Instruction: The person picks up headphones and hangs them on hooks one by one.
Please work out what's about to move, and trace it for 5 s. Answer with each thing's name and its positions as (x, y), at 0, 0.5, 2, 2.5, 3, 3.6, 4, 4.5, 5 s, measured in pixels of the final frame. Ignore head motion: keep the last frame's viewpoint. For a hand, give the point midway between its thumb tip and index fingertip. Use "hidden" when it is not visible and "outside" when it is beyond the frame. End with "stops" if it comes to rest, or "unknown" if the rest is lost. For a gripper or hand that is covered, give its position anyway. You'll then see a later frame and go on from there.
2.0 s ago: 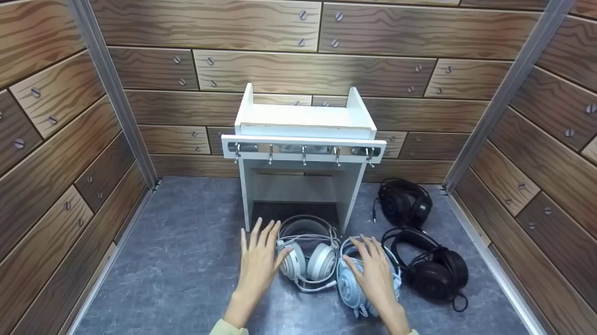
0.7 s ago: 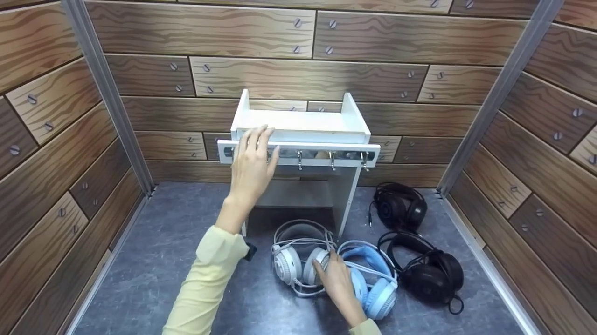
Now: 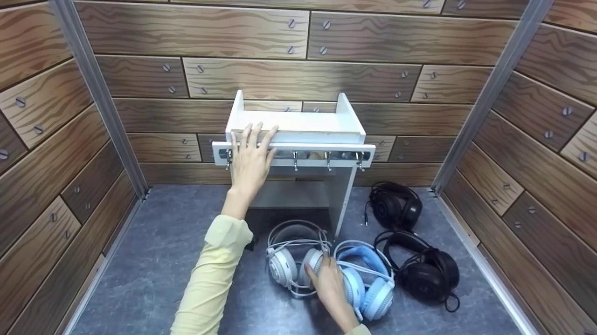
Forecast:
white headphones: (298, 258) (293, 264) (286, 266) (285, 267) (289, 264) (298, 253) (308, 245) (315, 238) (336, 230)
right hand: (324, 259) (322, 266) (319, 270) (319, 274) (324, 270) (334, 264) (343, 259) (350, 256) (369, 250)

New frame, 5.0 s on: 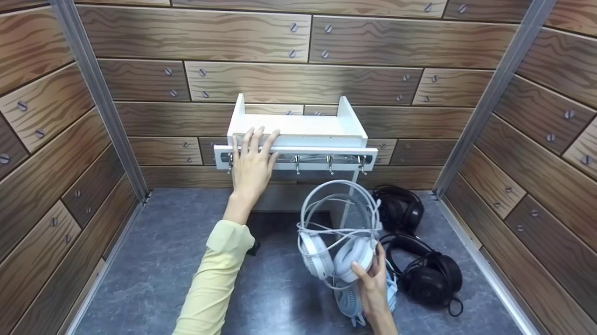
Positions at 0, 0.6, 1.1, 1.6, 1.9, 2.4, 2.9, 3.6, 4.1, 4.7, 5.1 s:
white headphones: (339, 234) (358, 228) (362, 223) (361, 221) (362, 220) (360, 218) (358, 214) (356, 208) stops
right hand: (371, 254) (389, 252) (392, 247) (390, 244) (390, 242) (388, 240) (385, 238) (381, 233) (378, 232) (377, 227) (385, 234)

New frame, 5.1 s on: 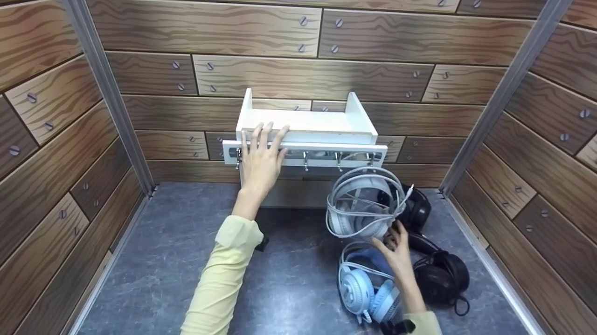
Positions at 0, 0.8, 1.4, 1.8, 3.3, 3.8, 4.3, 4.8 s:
light blue headphones: (368, 282) (368, 282) (368, 282) (369, 282) (360, 287) (351, 291) (338, 290) (329, 289)
right hand: (392, 232) (400, 276) (403, 282) (399, 286) (389, 294) (377, 299) (366, 298) (359, 297)

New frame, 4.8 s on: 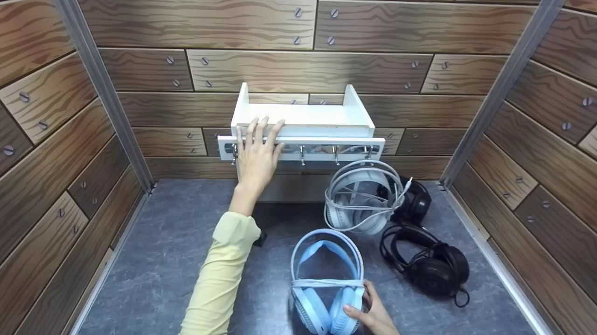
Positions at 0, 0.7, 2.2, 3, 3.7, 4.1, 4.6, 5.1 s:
light blue headphones: (327, 283) (333, 268) (344, 221) (338, 214) (331, 209) stops
right hand: (358, 291) (362, 279) (372, 239) (363, 231) (353, 229) (355, 228) (359, 228) (358, 225)

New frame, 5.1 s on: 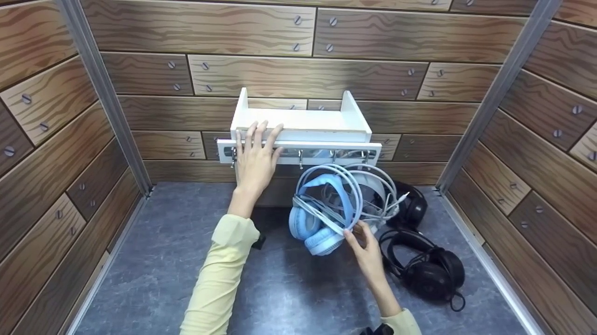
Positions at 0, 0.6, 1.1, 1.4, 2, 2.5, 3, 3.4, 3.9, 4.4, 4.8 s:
black headphones: (423, 265) (423, 265) (423, 265) (423, 265) (423, 265) (421, 266) (413, 273) (411, 276) stops
right hand: (355, 228) (372, 232) (412, 233) (434, 232) (449, 246) (445, 249) (445, 258) (443, 264) (444, 265) (434, 259) (436, 263)

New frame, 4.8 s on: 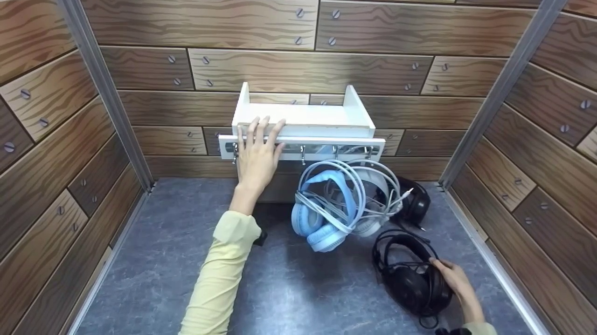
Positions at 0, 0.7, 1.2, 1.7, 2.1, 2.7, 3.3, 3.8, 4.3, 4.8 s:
black headphones: (413, 274) (414, 275) (415, 276) (412, 280) (413, 282) (416, 279) (414, 276) (400, 277) (382, 272) (357, 261)
right hand: (439, 259) (440, 261) (448, 258) (445, 261) (449, 265) (458, 271) (457, 272) (446, 271) (431, 264) (406, 251)

